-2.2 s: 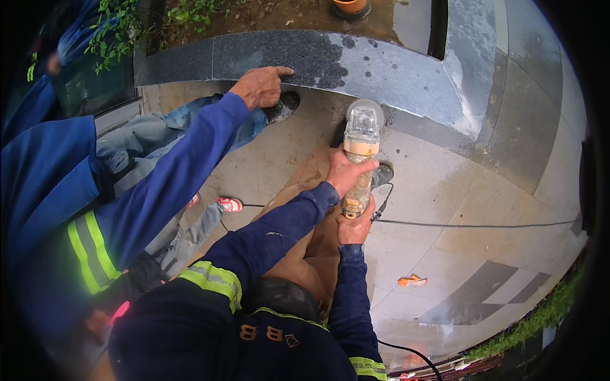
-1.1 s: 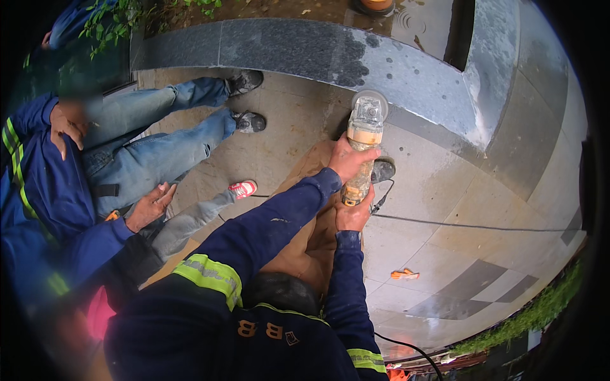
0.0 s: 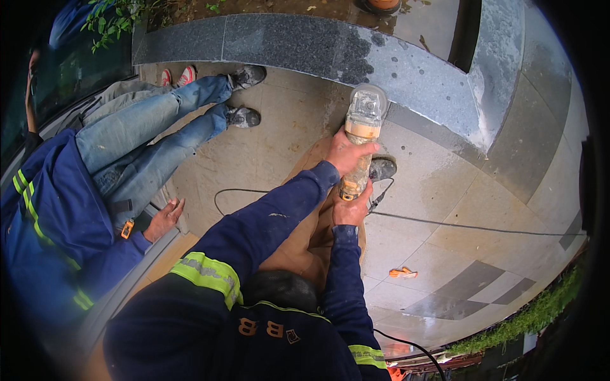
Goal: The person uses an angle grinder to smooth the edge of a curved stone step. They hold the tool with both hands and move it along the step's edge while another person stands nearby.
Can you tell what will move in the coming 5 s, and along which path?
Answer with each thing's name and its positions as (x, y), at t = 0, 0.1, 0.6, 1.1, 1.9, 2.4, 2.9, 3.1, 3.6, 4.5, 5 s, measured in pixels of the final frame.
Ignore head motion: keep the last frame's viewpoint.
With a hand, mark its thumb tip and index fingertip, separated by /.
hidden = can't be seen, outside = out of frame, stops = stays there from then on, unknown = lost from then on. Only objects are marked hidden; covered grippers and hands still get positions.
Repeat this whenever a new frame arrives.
dusty yellow and silver angle grinder: (362, 135) (356, 135) (356, 133) (361, 134) (365, 143) (375, 144) (363, 128) (371, 115) (376, 109) (380, 110) (389, 98)
left hand: (376, 145)/(372, 137) (372, 145)/(368, 138) (370, 147)/(364, 134) (376, 147)/(368, 134) (381, 155)/(371, 140) (387, 155)/(382, 144) (378, 137)/(374, 129) (390, 125)/(381, 114) (395, 119)/(381, 109) (395, 120)/(378, 104) (408, 107)/(387, 94)
right hand: (337, 196)/(369, 179) (335, 196)/(367, 178) (335, 195)/(366, 177) (337, 196)/(368, 179) (340, 199)/(368, 184) (344, 205)/(376, 189) (339, 197)/(373, 175) (348, 185)/(381, 164) (355, 180)/(385, 161) (352, 178)/(384, 159) (362, 169)/(394, 150)

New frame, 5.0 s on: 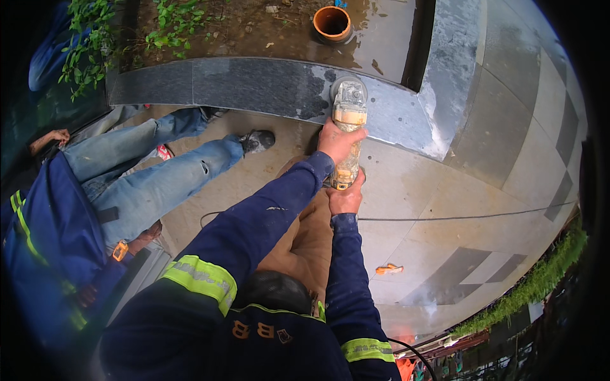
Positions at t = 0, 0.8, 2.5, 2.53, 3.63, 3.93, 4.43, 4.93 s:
dusty yellow and silver angle grinder: (349, 124) (348, 144) (351, 130) (353, 131) (341, 161) (353, 159) (353, 148) (334, 159)
left hand: (364, 131)/(347, 120) (362, 151)/(346, 139) (367, 137)/(352, 125) (367, 141)/(351, 129) (357, 168)/(344, 155) (365, 166)/(353, 153) (367, 158)/(353, 146) (350, 167)/(341, 156)
right hand: (331, 187)/(357, 167) (331, 203)/(356, 183) (338, 192)/(361, 171) (337, 195)/(361, 173) (327, 217)/(351, 197) (333, 215)/(358, 197) (334, 208)/(360, 188) (324, 216)/(347, 196)

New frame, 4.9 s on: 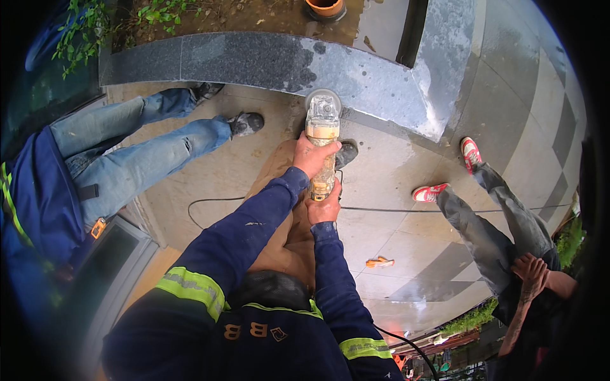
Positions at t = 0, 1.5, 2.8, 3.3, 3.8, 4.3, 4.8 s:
dusty yellow and silver angle grinder: (322, 137) (337, 131) (336, 113) (343, 120) (349, 125) (352, 117) (354, 106)
left hand: (339, 144)/(329, 134) (353, 140)/(338, 127) (354, 121)/(342, 111) (362, 128)/(347, 116) (365, 132)/(350, 119) (369, 123)/(353, 110) (369, 114)/(353, 103)
right hand: (311, 198)/(335, 177) (319, 189)/(345, 171) (323, 176)/(349, 157) (328, 182)/(355, 162) (329, 186)/(356, 165) (331, 178)/(360, 159) (331, 168)/(361, 150)

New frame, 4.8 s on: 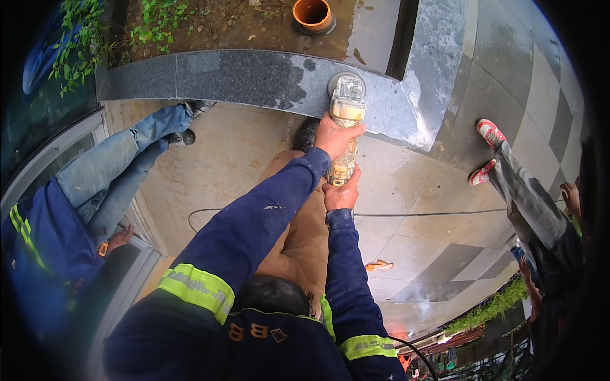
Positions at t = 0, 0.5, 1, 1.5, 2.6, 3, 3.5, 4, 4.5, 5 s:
dusty yellow and silver angle grinder: (347, 120) (358, 125) (350, 121) (355, 128) (352, 128) (340, 113) (343, 118) (342, 120) (332, 111) (332, 113)
left hand: (361, 128)/(345, 117) (370, 133)/(356, 120) (361, 126)/(353, 118) (371, 136)/(353, 124) (364, 137)/(350, 125) (355, 122)/(348, 115) unknown

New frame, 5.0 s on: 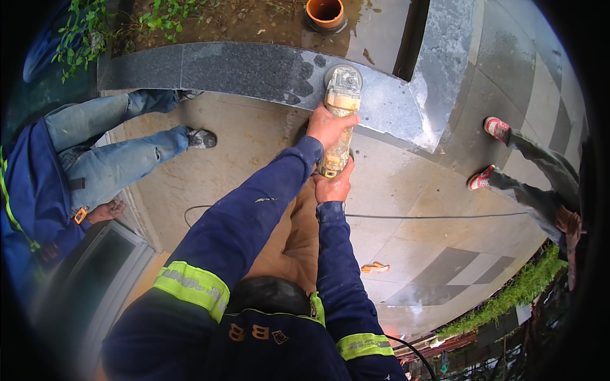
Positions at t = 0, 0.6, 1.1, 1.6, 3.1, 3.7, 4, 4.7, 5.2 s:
dusty yellow and silver angle grinder: (340, 110) (350, 132) (340, 136) (337, 129) (343, 152) (328, 153) (329, 152) (343, 150) (359, 153)
left hand: (355, 117)/(347, 108) (364, 139)/(347, 127) (353, 142)/(344, 131) (353, 138)/(339, 128) (356, 165)/(342, 150) (344, 161)/(334, 148) (341, 159)/(329, 146) (354, 162)/(340, 147) (370, 164)/(353, 149)
right hand: (319, 175)/(349, 155) (324, 189)/(354, 171) (322, 194)/(350, 175) (322, 191)/(348, 171) (316, 207)/(344, 192) (309, 206)/(336, 189) (307, 204)/(333, 188) (315, 205)/(343, 189) (327, 206)/(355, 191)

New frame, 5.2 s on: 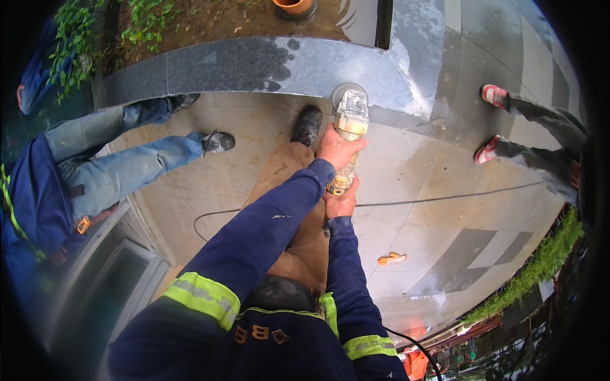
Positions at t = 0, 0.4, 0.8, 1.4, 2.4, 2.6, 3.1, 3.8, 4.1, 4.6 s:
dusty yellow and silver angle grinder: (350, 132) (338, 126) (343, 137) (340, 134) (361, 115) (346, 122) (352, 122) (372, 119) (353, 111) (345, 110)
left hand: (362, 141)/(343, 129) (356, 134)/(340, 124) (358, 143)/(345, 133) (359, 140)/(347, 129) (375, 124)/(360, 114) (361, 127)/(349, 118) (371, 129)/(355, 118) (385, 128)/(366, 118) (373, 121)/(356, 110) (364, 116)/(354, 107)
right hand: (325, 192)/(353, 174) (323, 190)/(348, 169) (324, 197)/(351, 177) (326, 195)/(352, 174) (340, 180)/(368, 159) (331, 185)/(357, 163) (336, 187)/(363, 164) (344, 181)/(374, 163) (337, 175)/(366, 154) (331, 175)/(359, 153)

